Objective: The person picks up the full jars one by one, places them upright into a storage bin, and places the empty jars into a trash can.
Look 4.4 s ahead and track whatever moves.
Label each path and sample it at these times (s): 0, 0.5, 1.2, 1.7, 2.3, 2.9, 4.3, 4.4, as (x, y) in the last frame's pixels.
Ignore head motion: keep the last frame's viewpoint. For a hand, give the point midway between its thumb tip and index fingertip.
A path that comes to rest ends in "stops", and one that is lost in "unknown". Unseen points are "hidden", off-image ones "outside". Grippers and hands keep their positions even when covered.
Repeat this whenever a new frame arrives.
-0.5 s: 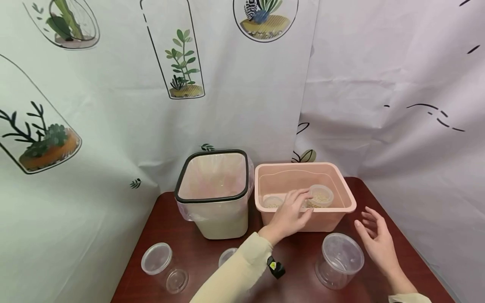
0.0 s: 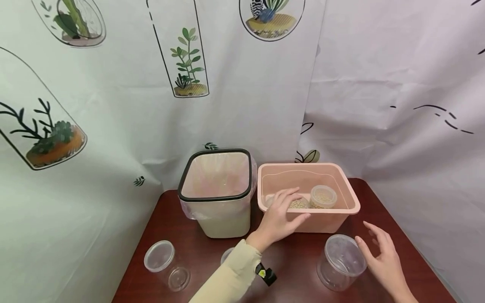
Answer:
large wide empty clear jar: (340, 263) (340, 263) (340, 263) (340, 263) (340, 263) (342, 261) (301, 181) (297, 178)
left hand: (305, 209) (285, 204) (241, 196) (211, 194) (194, 198) stops
right hand: (361, 234) (359, 244) (355, 257) (346, 266) (343, 267) (347, 264) (314, 186) (310, 183)

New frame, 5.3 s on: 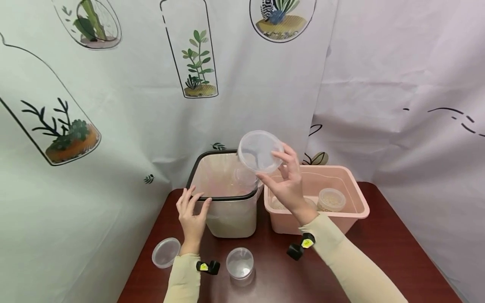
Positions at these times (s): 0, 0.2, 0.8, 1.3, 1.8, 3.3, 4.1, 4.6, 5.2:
large wide empty clear jar: (255, 160) (246, 163) (237, 174) (235, 182) (229, 193) stops
right hand: (262, 164) (251, 167) (237, 179) (235, 187) (238, 186) (238, 234) (234, 267) (232, 274) (233, 266)

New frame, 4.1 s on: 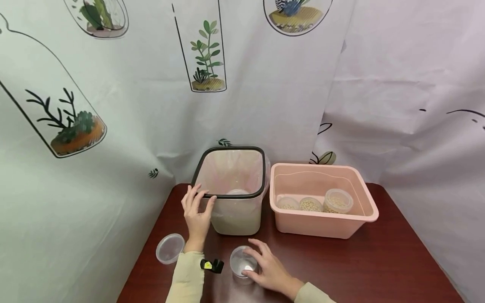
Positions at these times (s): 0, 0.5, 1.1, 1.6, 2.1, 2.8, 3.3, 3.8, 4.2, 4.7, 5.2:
small empty clear jar: (244, 264) (244, 264) (244, 257) (244, 245) (244, 228) (247, 196) (248, 180) (246, 177) (243, 181) (246, 187) (246, 187)
left hand: (206, 197) (208, 197) (208, 196) (207, 197) (207, 197) (207, 196) (207, 197) (207, 197) (207, 197) (207, 196) (194, 195)
right hand: (239, 266) (236, 273) (238, 265) (239, 252) (240, 235) (246, 202) (246, 188) (241, 183) (237, 184) (236, 185) (225, 193)

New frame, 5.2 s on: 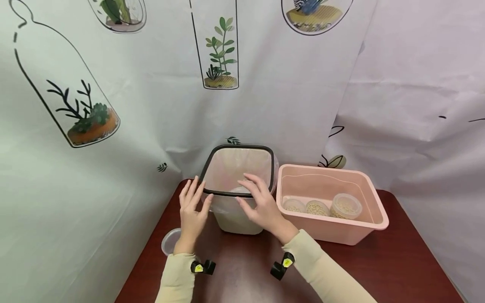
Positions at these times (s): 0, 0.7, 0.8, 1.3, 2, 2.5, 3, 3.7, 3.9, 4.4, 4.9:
tall narrow empty clear jar: (173, 245) (173, 245) (173, 245) (173, 245) (182, 257) (187, 245) (189, 237) (206, 206) (211, 199) (229, 175) (233, 176)
left hand: (202, 191) (164, 202) (161, 204) (147, 216) (144, 220) (143, 220) (152, 214) (173, 204) (180, 202) (194, 198) (205, 196)
right hand: (233, 192) (192, 232) (188, 238) (174, 254) (173, 263) (179, 253) (187, 242) (209, 206) (219, 196) (235, 177) (232, 177)

